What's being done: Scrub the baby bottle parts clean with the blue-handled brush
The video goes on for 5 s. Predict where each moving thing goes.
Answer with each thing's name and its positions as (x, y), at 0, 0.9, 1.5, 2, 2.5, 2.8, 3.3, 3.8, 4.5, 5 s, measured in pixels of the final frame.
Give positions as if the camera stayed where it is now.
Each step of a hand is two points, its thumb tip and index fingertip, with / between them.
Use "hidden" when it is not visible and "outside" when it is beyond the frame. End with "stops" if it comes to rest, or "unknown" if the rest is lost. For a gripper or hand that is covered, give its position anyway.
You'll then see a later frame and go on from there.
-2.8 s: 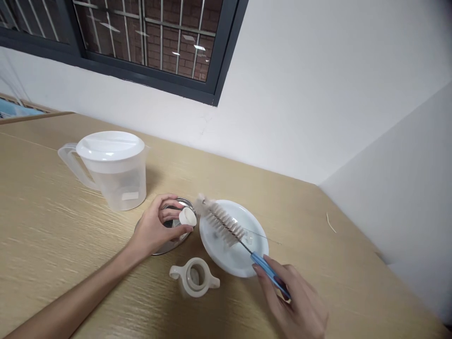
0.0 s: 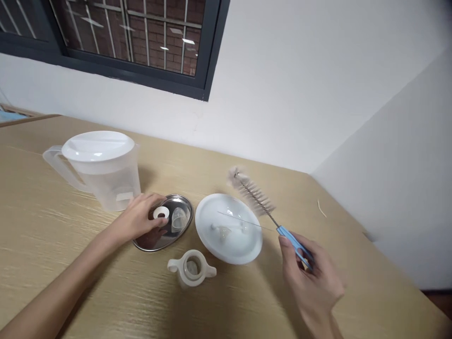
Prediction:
blue-handled bottle brush: (265, 209) (296, 204) (299, 206) (296, 205) (274, 211) (244, 224) (227, 229) (227, 230) (230, 233) (231, 230)
clear silicone bottle nipple: (223, 232) (223, 232) (223, 232) (223, 234) (198, 204) (185, 208) (179, 214) stops
left hand: (166, 215)/(166, 204) (241, 232)/(227, 221) (234, 228)/(225, 217) (232, 228)/(227, 216) (197, 210)/(199, 184) (184, 212)/(178, 187) (179, 218)/(168, 189) (179, 216)/(161, 191) (180, 221)/(163, 196) (181, 220)/(163, 197)
right hand: (282, 238)/(288, 235) (311, 233)/(314, 232) (316, 235)/(318, 234) (313, 235)/(313, 233) (294, 241)/(297, 238) (273, 254)/(272, 246) (257, 256)/(255, 246) (254, 255)/(253, 247) (257, 257)/(256, 248) (260, 255)/(260, 246)

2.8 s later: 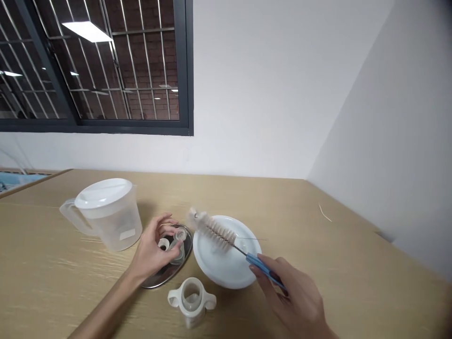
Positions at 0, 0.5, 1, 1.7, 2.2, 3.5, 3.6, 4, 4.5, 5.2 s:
blue-handled bottle brush: (230, 242) (218, 250) (220, 251) (221, 254) (223, 250) (223, 247) (223, 248) (223, 246) (215, 257) (214, 259)
left hand: (179, 240)/(171, 217) (176, 246)/(163, 220) (174, 244)/(157, 223) (176, 249)/(159, 228) (176, 248)/(159, 228) (176, 248)/(157, 231) stops
right hand: (258, 266)/(257, 258) (247, 272)/(242, 262) (246, 273)/(242, 264) (248, 274)/(245, 264) (251, 271)/(247, 262) (250, 267)/(244, 256) (250, 268)/(244, 256) (251, 268)/(244, 255) (248, 277)/(238, 266) (246, 280)/(239, 276)

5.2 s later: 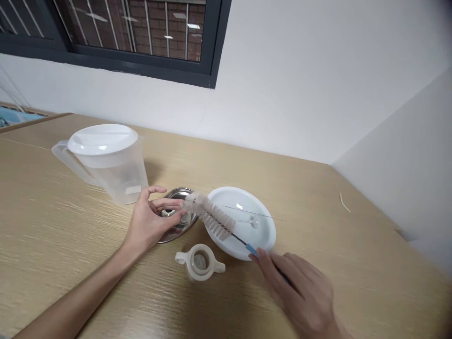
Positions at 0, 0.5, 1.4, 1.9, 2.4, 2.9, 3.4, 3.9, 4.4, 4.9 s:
blue-handled bottle brush: (228, 231) (235, 229) (226, 231) (236, 228) (230, 229) (247, 219) (246, 219) (237, 226) stops
clear silicone bottle nipple: (186, 206) (185, 207) (186, 206) (185, 206) (185, 206) (182, 206) (183, 202) (180, 203) (180, 206) (178, 196)
left hand: (186, 211)/(164, 192) (186, 210)/(164, 193) (187, 210)/(163, 195) (185, 209)/(160, 195) (186, 211)/(161, 196) (185, 213)/(175, 198) (183, 210)/(180, 195) (182, 212)/(170, 191) (181, 212)/(175, 198) (177, 201)/(171, 192)
right hand: (263, 257)/(257, 253) (271, 256)/(267, 253) (259, 260)/(256, 267) (270, 257)/(266, 258) (265, 257)/(261, 264) (279, 246)/(281, 244) (276, 247)/(279, 243) (271, 251)/(270, 244) (270, 259)/(267, 256) (268, 251)/(269, 247)

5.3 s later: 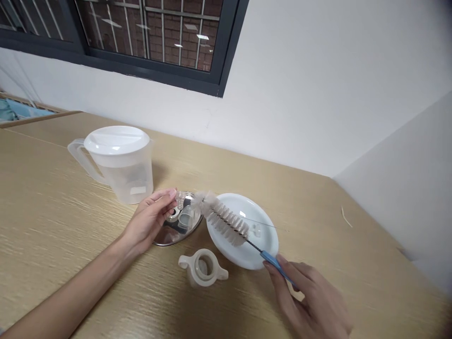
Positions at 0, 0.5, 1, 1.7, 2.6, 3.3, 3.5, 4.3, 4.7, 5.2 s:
blue-handled bottle brush: (242, 235) (232, 246) (237, 242) (242, 242) (242, 241) (239, 240) (237, 242) (257, 237) (250, 240) (252, 232)
clear silicone bottle nipple: (182, 199) (178, 196) (181, 193) (182, 197) (188, 203) (190, 208) (189, 207) (195, 210) (192, 213) (192, 215)
left hand: (178, 192)/(178, 191) (174, 189)/(174, 189) (176, 191)/(176, 190) (179, 201)/(179, 193) (188, 212)/(185, 200) (188, 218)/(185, 207) (187, 220)/(187, 199) (191, 217)/(190, 204) (191, 215)/(189, 208) (189, 217)/(188, 210)
right hand: (275, 261)/(276, 258) (269, 271)/(263, 265) (274, 266)/(267, 263) (278, 267)/(271, 262) (277, 269)/(272, 258) (268, 269)/(278, 259) (267, 273)/(275, 264) (286, 266)/(291, 260) (281, 267)/(285, 260) (281, 263)/(284, 255)

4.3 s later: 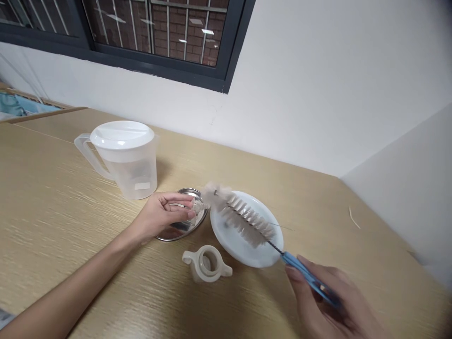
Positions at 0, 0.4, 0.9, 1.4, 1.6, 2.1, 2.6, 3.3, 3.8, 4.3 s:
blue-handled bottle brush: (263, 235) (255, 238) (257, 230) (256, 228) (249, 237) (245, 237) (260, 230) (251, 239) (257, 231) (246, 232)
clear silicone bottle nipple: (199, 206) (196, 209) (197, 212) (197, 213) (195, 213) (195, 213) (197, 214) (196, 214) (197, 215) (198, 218)
right hand: (292, 265)/(299, 259) (287, 266)/(292, 259) (286, 262)/(291, 253) (286, 260)/(291, 252) (282, 265)/(284, 258) (282, 264)/(282, 260) (291, 259)/(296, 256) (284, 263)/(287, 259) (289, 261)/(292, 257) (280, 257)/(279, 254)

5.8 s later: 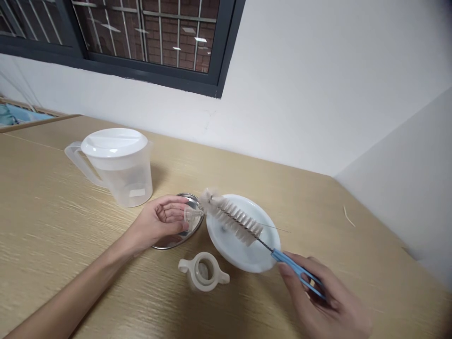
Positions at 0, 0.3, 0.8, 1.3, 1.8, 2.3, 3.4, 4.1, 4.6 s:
blue-handled bottle brush: (254, 234) (252, 238) (240, 238) (253, 236) (246, 235) (247, 235) (250, 233) (253, 233) (248, 239)
clear silicone bottle nipple: (191, 216) (192, 216) (191, 218) (192, 219) (191, 219) (192, 219) (191, 209) (189, 202) (190, 204)
left hand: (191, 226)/(189, 203) (192, 227)/(189, 209) (183, 231)/(186, 215) (181, 231)/(186, 215) (180, 232)/(186, 215) (183, 231)/(187, 216) (189, 213)/(189, 204) (185, 207)/(187, 200) (187, 209)/(187, 204)
right hand: (285, 262)/(285, 258) (285, 265)/(286, 259) (275, 266)/(272, 257) (286, 263)/(288, 259) (277, 264)/(277, 259) (279, 264)/(277, 258) (281, 261)/(282, 255) (282, 262)/(285, 255) (281, 269)/(280, 261)

